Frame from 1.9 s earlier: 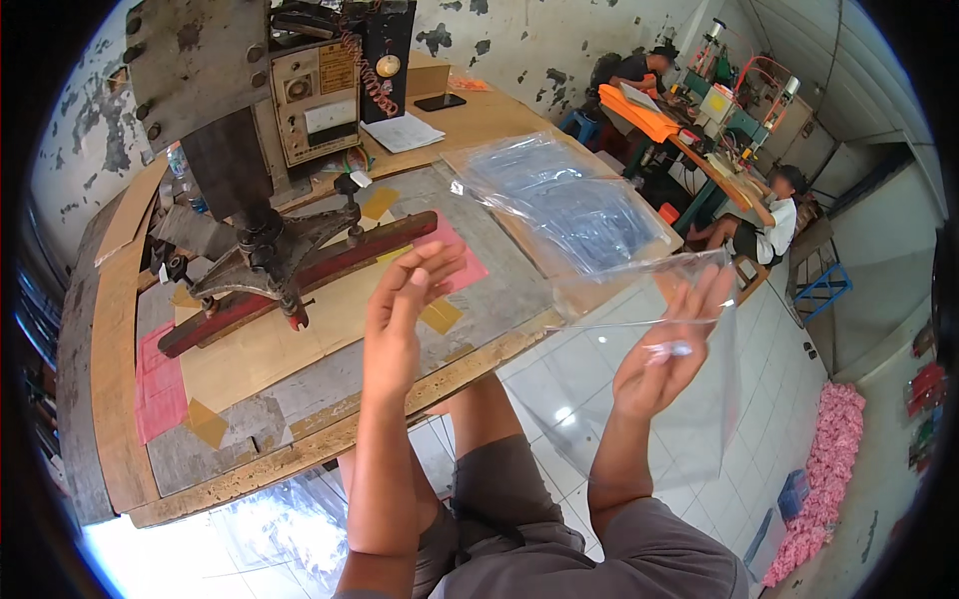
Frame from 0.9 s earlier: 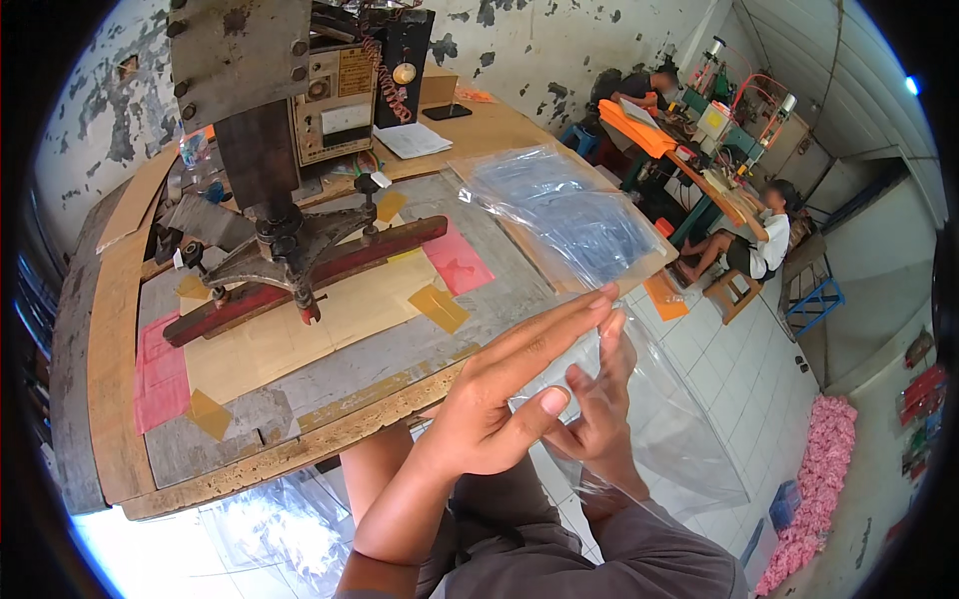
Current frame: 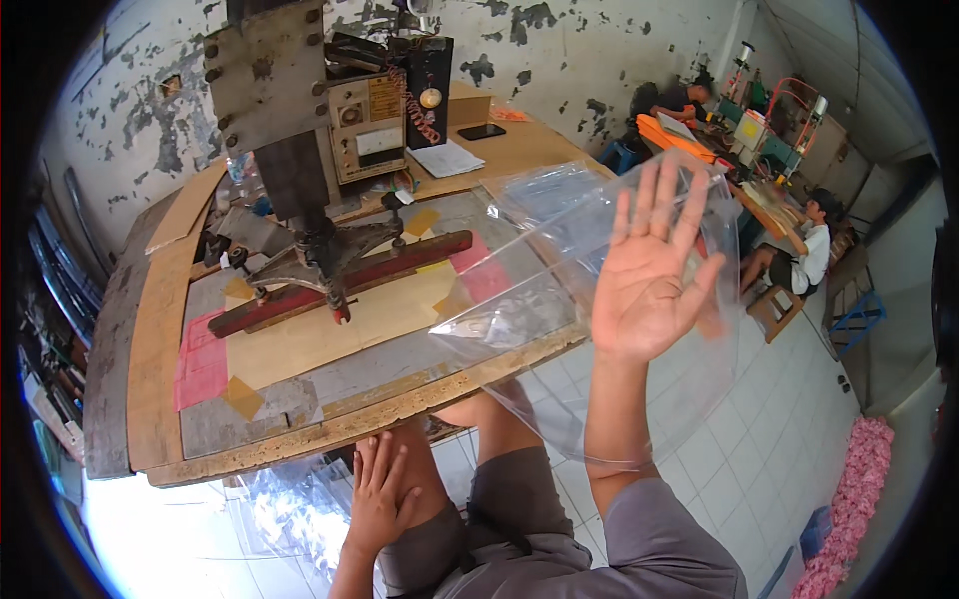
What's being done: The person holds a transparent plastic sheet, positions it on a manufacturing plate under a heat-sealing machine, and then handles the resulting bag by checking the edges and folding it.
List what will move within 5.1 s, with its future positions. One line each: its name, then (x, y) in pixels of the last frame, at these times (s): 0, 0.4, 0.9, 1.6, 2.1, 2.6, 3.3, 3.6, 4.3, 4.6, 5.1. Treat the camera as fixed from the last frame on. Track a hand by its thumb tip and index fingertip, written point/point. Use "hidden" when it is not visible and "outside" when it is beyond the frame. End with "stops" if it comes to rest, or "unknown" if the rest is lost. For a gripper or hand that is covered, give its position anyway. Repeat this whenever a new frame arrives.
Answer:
clear plastic bag: (596, 311) (539, 293) (551, 302) (521, 311) (492, 327) (474, 344) (472, 343) (482, 349) (486, 352) (486, 352) (474, 374)
left hand: (420, 496)/(413, 457) (439, 512)/(404, 468) (412, 477)/(395, 470) (418, 468)/(377, 449) (418, 464)/(372, 458) (434, 469)/(409, 445) (384, 374)/(404, 366) (396, 380)/(413, 364) (405, 386)/(418, 363) (406, 386)/(408, 349) (393, 442)/(310, 334)
right hand: (732, 260)/(697, 173) (698, 223)/(640, 133) (681, 234)/(631, 147) (644, 244)/(587, 160) (604, 258)/(534, 179) (604, 241)/(545, 177) (456, 373)/(472, 249) (517, 376)/(474, 247) unknown

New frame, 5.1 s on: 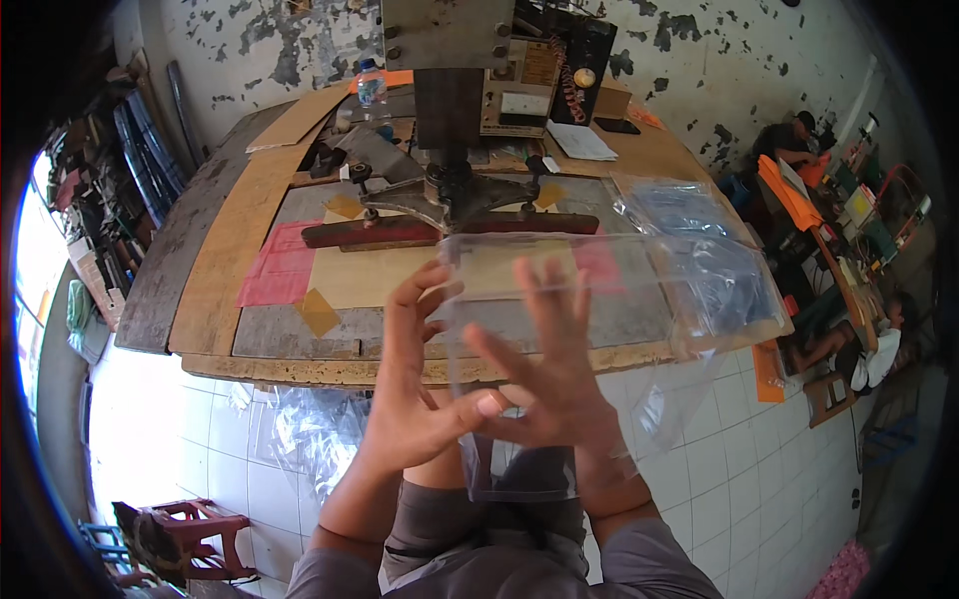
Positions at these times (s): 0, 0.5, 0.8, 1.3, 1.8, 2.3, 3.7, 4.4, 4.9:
clear plastic bag: (566, 359) (325, 352) (215, 450) (246, 500) (277, 427) (277, 427) hidden hidden hidden
left hand: (503, 405)/(436, 270) (152, 436)/(132, 352) (117, 545)/(102, 499) (201, 482)/(175, 467) (223, 402)/(219, 423) (398, 474)/(388, 479) (477, 364)/(507, 322) (475, 330)/(498, 272) (473, 335)/(490, 271)
right hand: (465, 422)/(465, 324) (413, 489)/(370, 425) (454, 513)/(427, 467) (538, 382)/(543, 346) (535, 385)/(546, 347) (546, 378)/(552, 349) (473, 369)/(449, 315) (478, 342)/(467, 269) (473, 333)/(464, 273)

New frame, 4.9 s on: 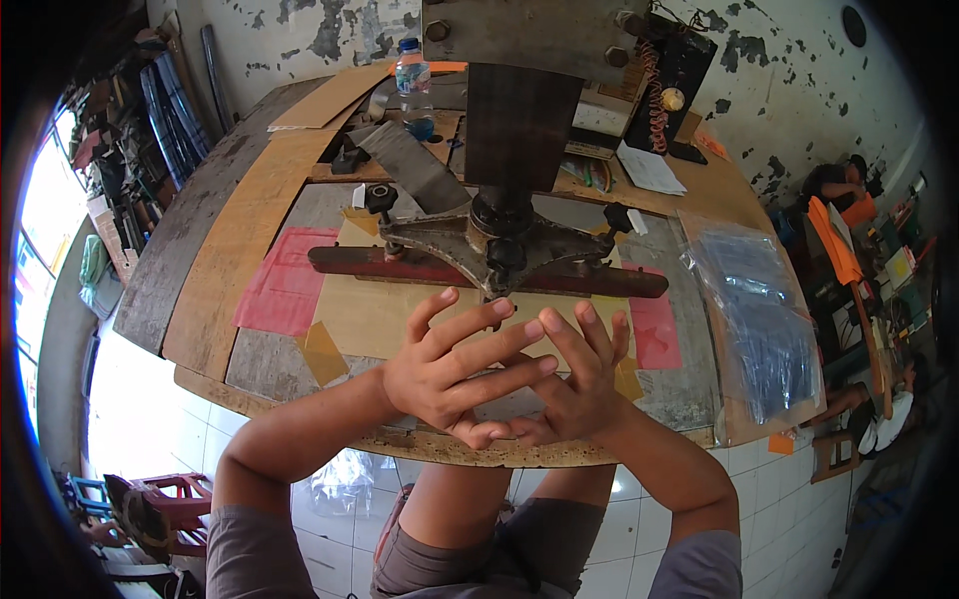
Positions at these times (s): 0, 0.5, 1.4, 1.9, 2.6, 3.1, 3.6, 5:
left hand: (506, 442)/(538, 360) (507, 429)/(543, 354) (511, 496)/(533, 442) (509, 508)/(536, 458) (503, 524)/(546, 468) (494, 541)/(543, 479) (480, 551)/(534, 484) (475, 545)/(531, 488)
right hand: (506, 435)/(504, 353) (508, 432)/(513, 361) (547, 357)/(580, 380) (544, 368)/(569, 396) (553, 390)/(574, 403) stops

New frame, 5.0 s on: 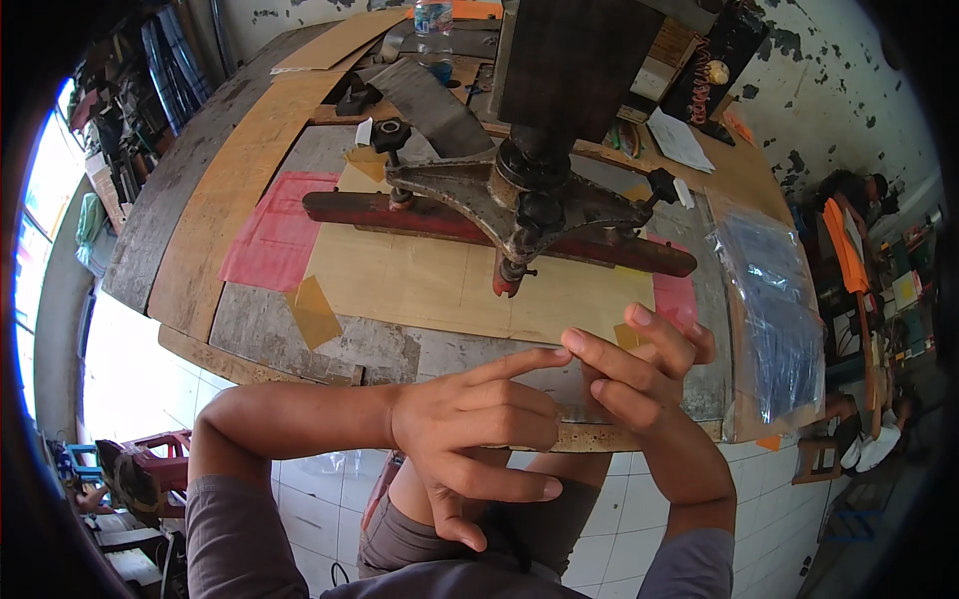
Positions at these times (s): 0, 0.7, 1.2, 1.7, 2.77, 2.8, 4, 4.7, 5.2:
left hand: (480, 547)/(549, 489) (457, 559)/(549, 476) (539, 344)/(544, 340) (537, 355)/(535, 355) (525, 347)/(522, 355) (525, 347)/(522, 355) (524, 341)/(517, 351) (523, 320)/(523, 308) (513, 302)/(510, 291)
right hand: (584, 373)/(601, 391) (580, 374)/(594, 391) (579, 344)/(606, 371) (571, 371)/(586, 395) (563, 375)/(579, 395) (563, 375)/(579, 395) (561, 376)/(578, 394) (539, 371)/(552, 373) (524, 370)/(531, 369)

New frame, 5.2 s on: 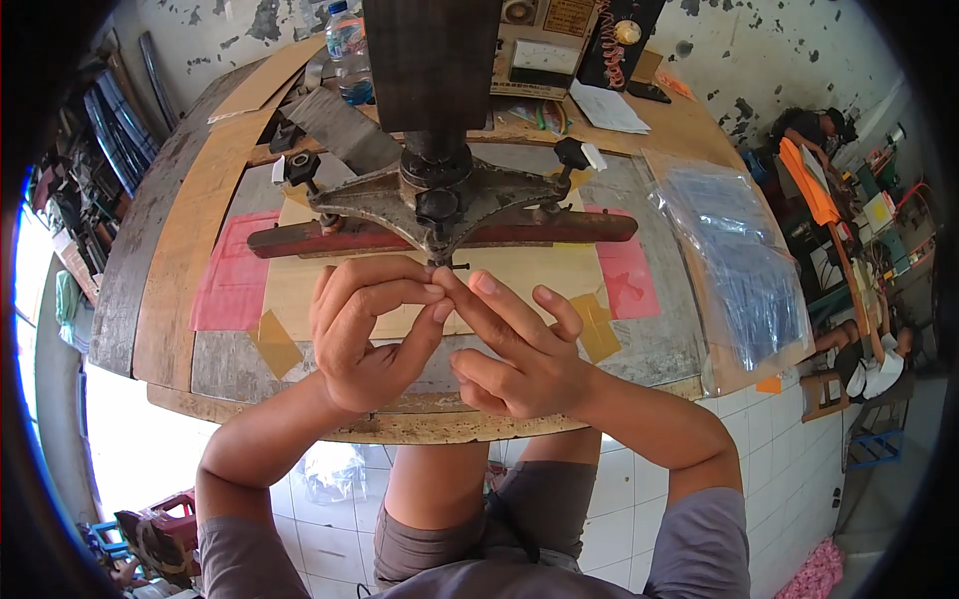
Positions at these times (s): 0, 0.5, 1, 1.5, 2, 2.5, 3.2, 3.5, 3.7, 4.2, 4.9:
left hand: (439, 298)/(427, 288) (440, 299)/(428, 288) (441, 300)/(430, 292) (449, 303)/(431, 290) (448, 303)/(435, 293) (451, 305)/(436, 297) (449, 305)/(435, 298) (470, 331)/(461, 314) (484, 347)/(480, 333) (468, 366)/(481, 347) (469, 370)/(486, 357)
right hand: (466, 361)/(473, 360) (467, 363)/(477, 361) (469, 356)/(480, 358) (471, 352)/(486, 359) (469, 354)/(484, 359) (467, 354)/(486, 358) (473, 347)/(497, 345) (517, 314)/(545, 299) (508, 323)/(533, 300) (504, 344)/(531, 314) (504, 350)/(523, 323)

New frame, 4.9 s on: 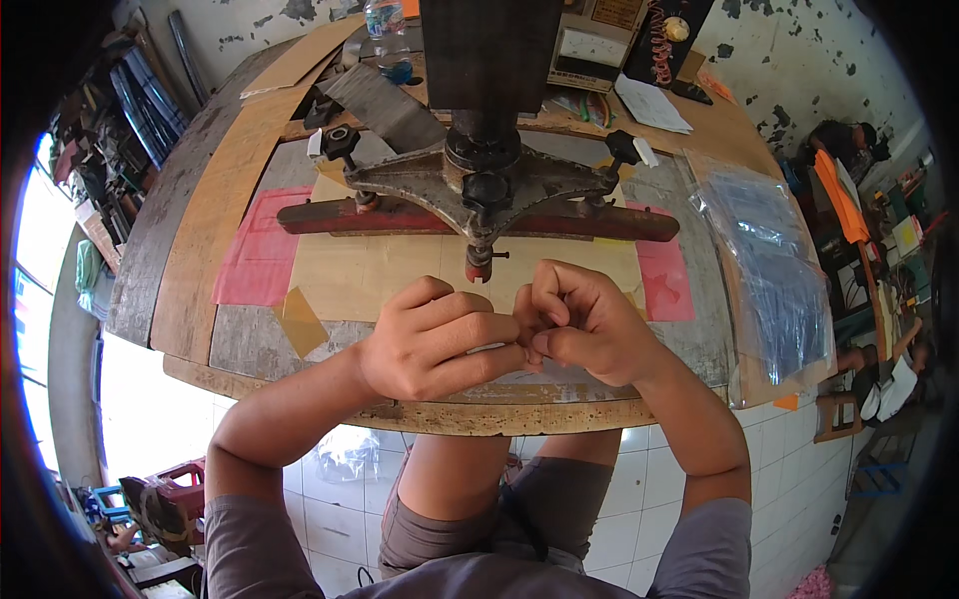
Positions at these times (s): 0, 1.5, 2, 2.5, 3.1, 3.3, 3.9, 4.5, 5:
left hand: (502, 363)/(522, 350) (490, 367)/(519, 345) (507, 367)/(519, 352) (489, 369)/(520, 349) (489, 369)/(516, 350) (493, 368)/(519, 350) (488, 370)/(517, 348) (493, 368)/(521, 348) (516, 347)/(518, 331)

